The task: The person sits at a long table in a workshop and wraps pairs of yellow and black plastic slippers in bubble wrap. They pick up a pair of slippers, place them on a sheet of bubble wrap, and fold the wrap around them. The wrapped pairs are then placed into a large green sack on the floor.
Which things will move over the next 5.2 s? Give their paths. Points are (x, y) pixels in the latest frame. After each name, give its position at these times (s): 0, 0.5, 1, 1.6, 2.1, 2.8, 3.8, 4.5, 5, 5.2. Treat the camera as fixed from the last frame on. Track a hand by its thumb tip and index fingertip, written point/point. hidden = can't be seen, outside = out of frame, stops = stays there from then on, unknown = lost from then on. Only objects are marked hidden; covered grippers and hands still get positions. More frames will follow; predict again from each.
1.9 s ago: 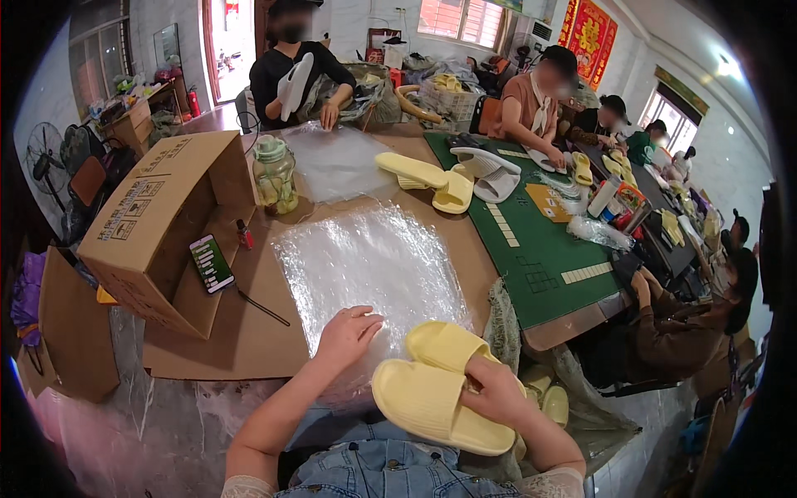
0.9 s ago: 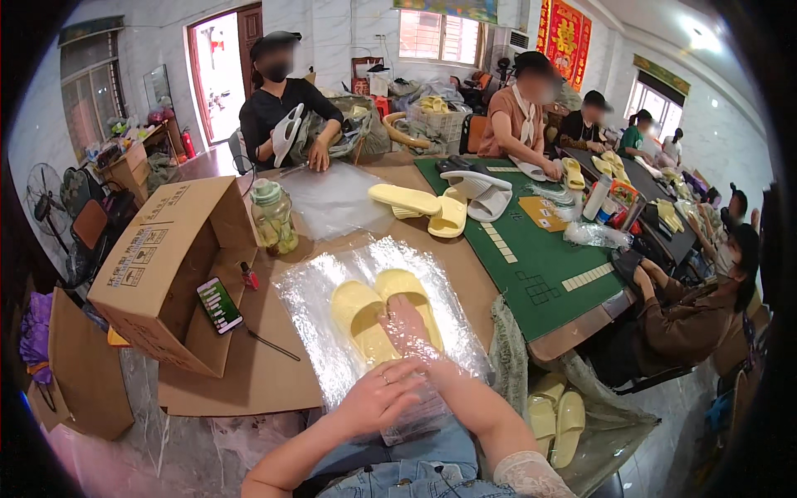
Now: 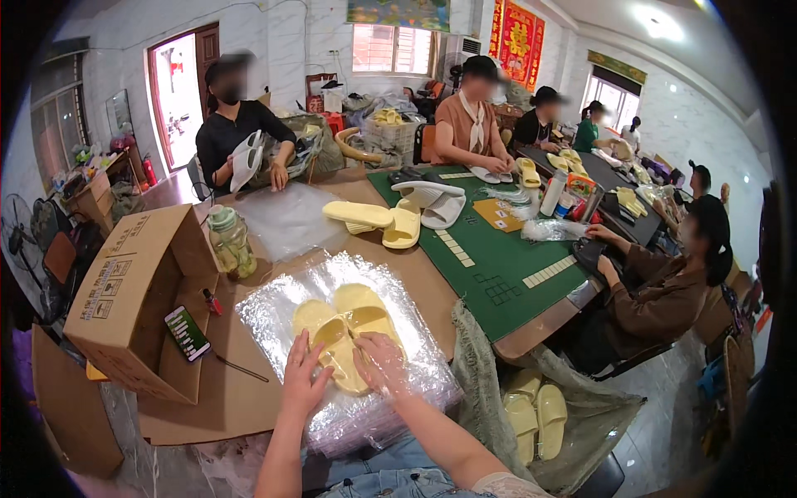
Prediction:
left hand: (329, 370)/(323, 346) (330, 370)/(322, 346) (331, 370)/(323, 347) (329, 370)/(322, 346) (330, 370)/(321, 346) (334, 368)/(326, 344) (147, 325)/(143, 323) (129, 322)/(125, 319) (141, 306)/(141, 312) (181, 303)/(188, 309)
right hand: (357, 352)/(358, 340) (357, 353)/(358, 341) (358, 354)/(358, 341) (357, 352)/(358, 342) (358, 352)/(358, 342) (364, 350)/(363, 341) (363, 361)/(364, 346) (370, 368)/(373, 353) (362, 361)/(365, 347) (363, 355)/(364, 343)

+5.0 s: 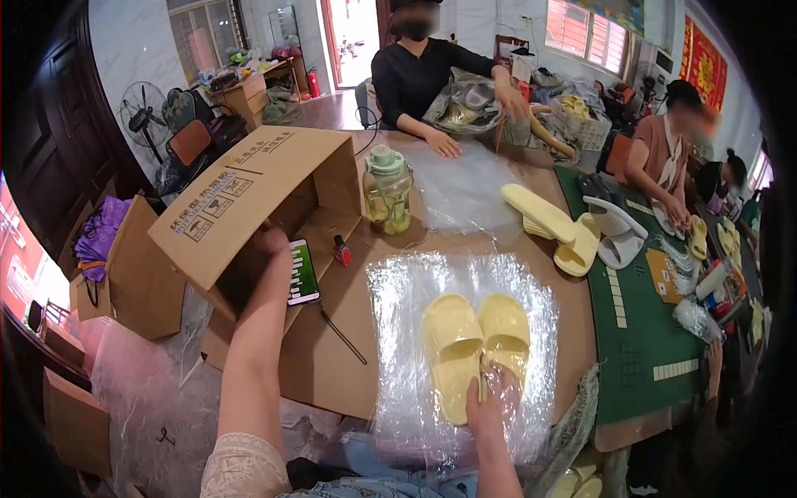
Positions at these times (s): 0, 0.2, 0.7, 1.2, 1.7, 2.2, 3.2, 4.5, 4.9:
left hand: (264, 218)/(261, 222) (308, 240)/(313, 248) (424, 485)/(441, 485) outside outside (451, 359)/(450, 323) (432, 341)/(438, 319) stops

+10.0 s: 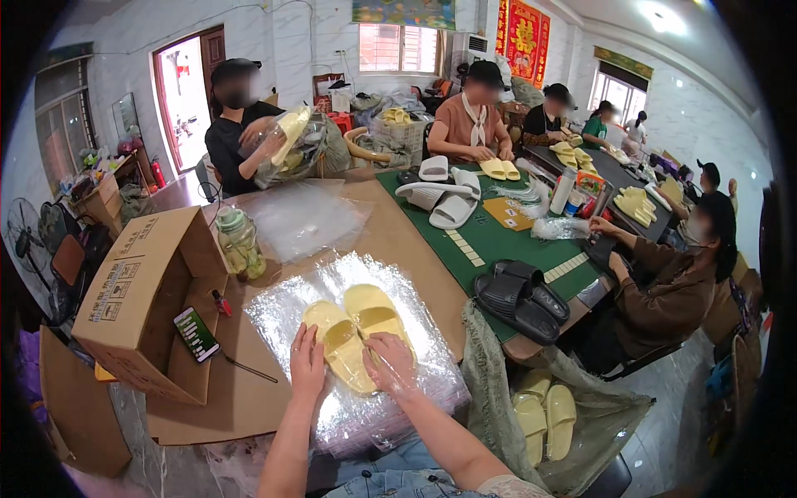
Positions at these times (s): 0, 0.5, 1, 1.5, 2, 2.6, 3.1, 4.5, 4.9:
left hand: (319, 345)/(314, 328) (319, 346)/(314, 328) (318, 345)/(314, 328) (318, 346)/(313, 328) (319, 345)/(313, 328) (319, 346)/(314, 328) (319, 346)/(313, 328) (316, 347)/(311, 328) (336, 388)/(373, 387)

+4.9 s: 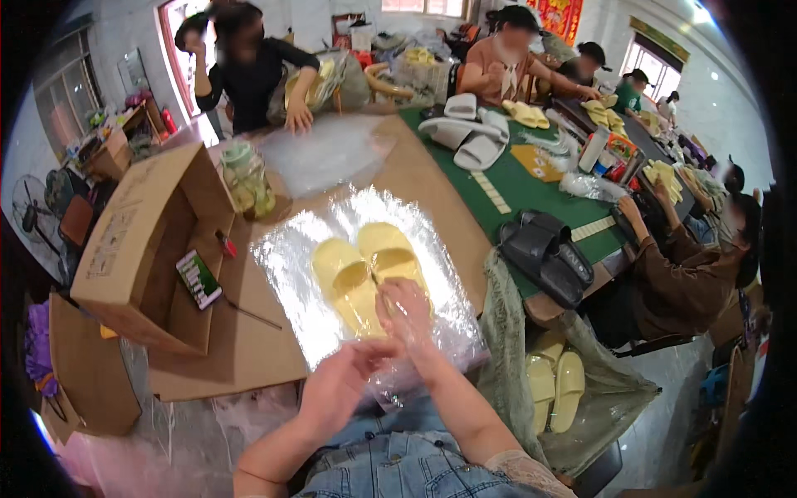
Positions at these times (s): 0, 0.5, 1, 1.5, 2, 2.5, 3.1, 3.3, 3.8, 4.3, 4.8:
left hand: (343, 344)/(386, 342) (447, 472)/(531, 496) (453, 484)/outside (331, 412)/(341, 433) (197, 392)/(203, 386) (290, 418)/(298, 412) (383, 487)/outside outside (424, 496)/outside outside outside

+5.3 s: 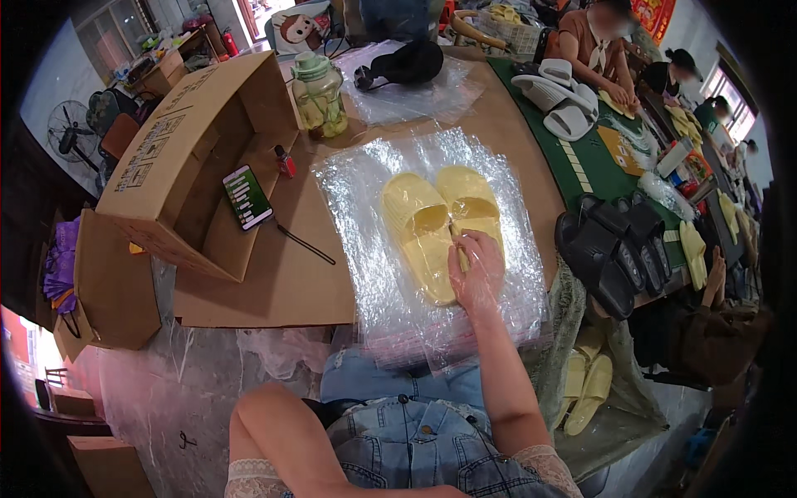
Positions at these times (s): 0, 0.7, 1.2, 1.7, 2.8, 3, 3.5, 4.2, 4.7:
pair of yellow slippers: (442, 228) (440, 226) (452, 232) (434, 220) (601, 399) (579, 381) (579, 381) hidden hidden
clear plastic bag: (437, 243) (437, 243) (437, 243) (432, 235) (596, 405) (578, 387) (578, 387) hidden hidden
pair of black slippers: (595, 254) (595, 254) (595, 254) (595, 254) (595, 254) (595, 254) (599, 255) (536, 267) (523, 287)
left hand: outside (245, 307)/(245, 304) (287, 362)/(292, 366) (394, 257)/(398, 239) (386, 249)/(379, 225) (391, 251)/(385, 227) (402, 261)/(398, 228) (429, 313)/(431, 269) (418, 286)/(428, 273)
right hand: (455, 251)/(460, 240) (464, 250)/(462, 240) (539, 336)/(534, 344) (427, 209)/(443, 211) (593, 383)/(599, 381) (572, 345)/(576, 342) (612, 267)/(623, 254) (548, 262)/(561, 259) (543, 297)/(557, 293)

